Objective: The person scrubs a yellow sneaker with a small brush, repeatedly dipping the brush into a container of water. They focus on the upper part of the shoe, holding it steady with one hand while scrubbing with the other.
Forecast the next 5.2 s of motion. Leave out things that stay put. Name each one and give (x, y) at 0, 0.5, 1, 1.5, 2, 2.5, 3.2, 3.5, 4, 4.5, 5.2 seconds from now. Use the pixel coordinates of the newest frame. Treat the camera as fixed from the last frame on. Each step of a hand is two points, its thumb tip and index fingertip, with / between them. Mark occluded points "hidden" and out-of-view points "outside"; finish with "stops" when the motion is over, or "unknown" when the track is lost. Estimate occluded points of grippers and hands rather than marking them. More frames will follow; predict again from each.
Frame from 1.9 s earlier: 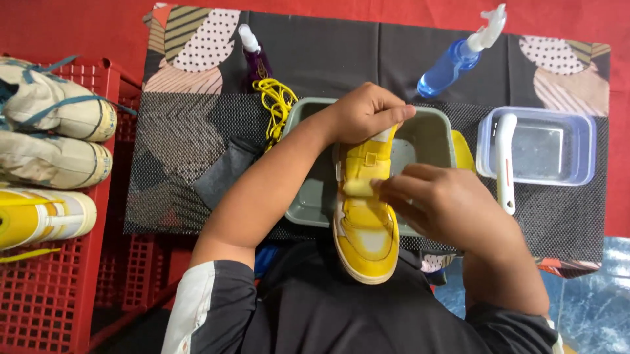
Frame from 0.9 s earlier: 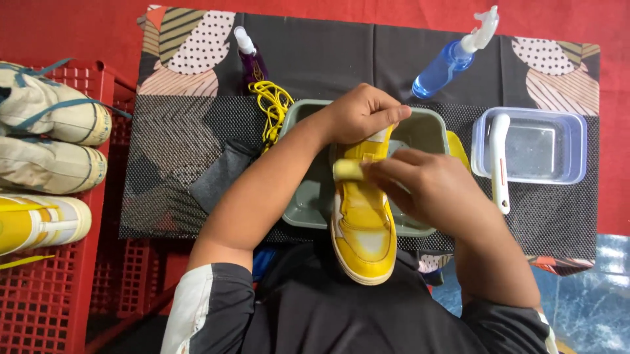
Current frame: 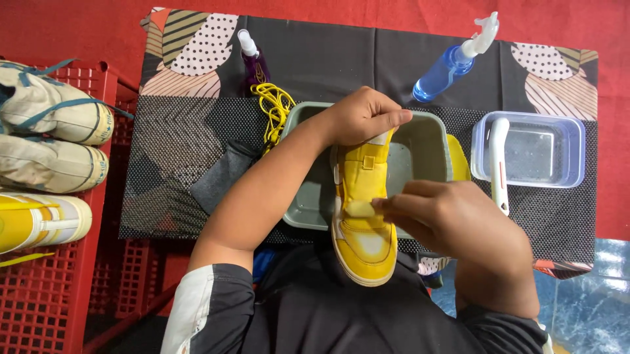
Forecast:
yellow and white unlaced sneaker: (364, 204) (366, 204) (364, 205) (364, 205) (365, 203) (369, 206) (367, 200) (368, 197) stops
small yellow brush: (370, 208) (372, 168) (359, 187) (349, 159) (351, 185) (351, 178) (380, 181) (374, 169) (374, 166) (375, 166) (381, 167)
left hand: (408, 118)/(377, 129) (408, 116)/(379, 131) (408, 116)/(381, 130) (407, 116)/(381, 132) (409, 116)/(378, 130) (409, 117)/(381, 130) (400, 109)/(371, 126) stops
right hand: (391, 222)/(380, 208) (391, 180)/(385, 168) (381, 203)/(369, 189) (378, 175)/(357, 157) (373, 198)/(355, 184) (376, 196)/(357, 173) (403, 193)/(385, 178) (400, 183)/(384, 168) (396, 182)/(383, 164) (397, 183)/(382, 166) (404, 176)/(393, 163)

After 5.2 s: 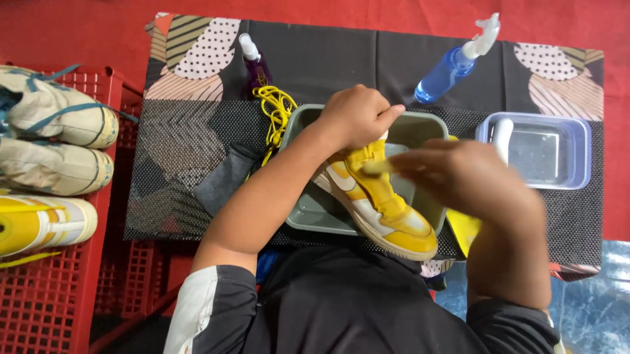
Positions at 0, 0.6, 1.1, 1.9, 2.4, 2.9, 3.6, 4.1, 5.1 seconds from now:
small yellow brush: (385, 167) (370, 180) (389, 170) (372, 166) (532, 174) (528, 171) (520, 174) (522, 171) (563, 188)
right hand: (408, 177)/(397, 164) (390, 192)/(377, 177) (408, 183)/(398, 168) (389, 177)/(379, 161) (536, 190)/(544, 178) (529, 195)/(533, 182) (524, 198)/(527, 184) (527, 194)/(530, 181) (549, 205)/(564, 195)

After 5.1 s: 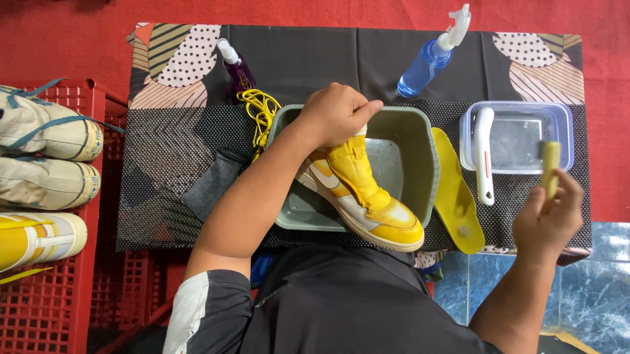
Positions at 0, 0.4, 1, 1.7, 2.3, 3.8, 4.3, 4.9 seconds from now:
small yellow brush: (549, 169) (527, 169) (514, 173) (526, 166) (524, 159) (362, 163) (376, 175) (369, 156)
right hand: (537, 187)/(551, 176) (518, 186)/(530, 180) (516, 183)/(527, 182) (519, 179)/(533, 178) (527, 178)/(539, 164) (377, 178)/(371, 164) (394, 177)/(385, 165) (385, 163)/(376, 150)

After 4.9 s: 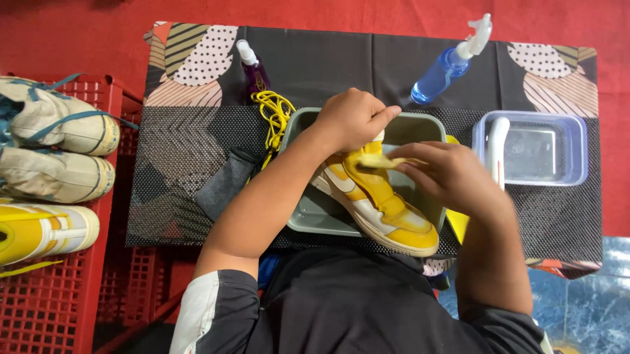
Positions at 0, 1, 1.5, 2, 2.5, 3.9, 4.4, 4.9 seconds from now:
small yellow brush: (386, 162) (399, 177) (382, 166) (361, 175) (361, 166) (368, 172) (383, 179) (384, 163)
right hand: (402, 170)/(393, 157) (413, 187)/(406, 170) (400, 177)/(393, 162) (383, 184)/(371, 168) (385, 174)/(379, 157) (387, 178)/(381, 164) (400, 191)/(390, 177) (401, 174)/(395, 159)

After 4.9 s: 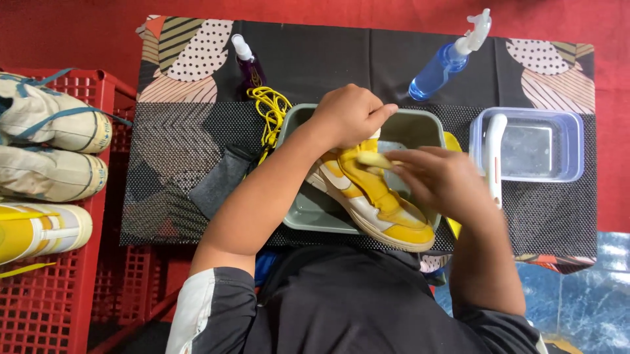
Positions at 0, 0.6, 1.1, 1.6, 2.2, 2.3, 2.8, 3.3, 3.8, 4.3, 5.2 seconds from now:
small yellow brush: (381, 161) (376, 176) (371, 165) (355, 168) (382, 181) (399, 198) (397, 199) (385, 192) (388, 189) (376, 178) (396, 201)
right hand: (399, 172)/(392, 157) (391, 190)/(382, 172) (388, 181)/(383, 164) (379, 179)/(370, 161) (403, 182)/(391, 168) (417, 199)/(404, 188) (417, 202)/(403, 188) (405, 195)/(394, 180) (405, 193)/(394, 179) (394, 179)/(384, 162) (416, 209)/(399, 196)

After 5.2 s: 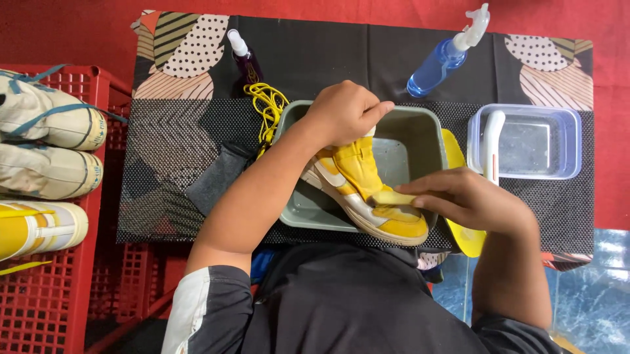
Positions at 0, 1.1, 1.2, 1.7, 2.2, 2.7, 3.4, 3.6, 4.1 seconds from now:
yellow and white unlaced sneaker: (362, 185) (377, 200) (378, 199) (379, 195) stops
small yellow brush: (397, 199) (434, 169) (427, 164) (395, 176) (394, 192) (397, 200) (386, 172) (390, 211) (387, 181)
left hand: (390, 108)/(364, 124) (413, 123)/(382, 127) (414, 123)/(388, 128) (411, 113)/(383, 121) (406, 113)/(378, 120) stops
right hand: (416, 206)/(399, 193) (444, 183)/(437, 166) (443, 176)/(436, 159) (416, 182)/(408, 164) (420, 191)/(411, 172) (418, 211)/(403, 199) (412, 198)/(395, 177) (409, 221)/(390, 207) (410, 202)/(393, 184)

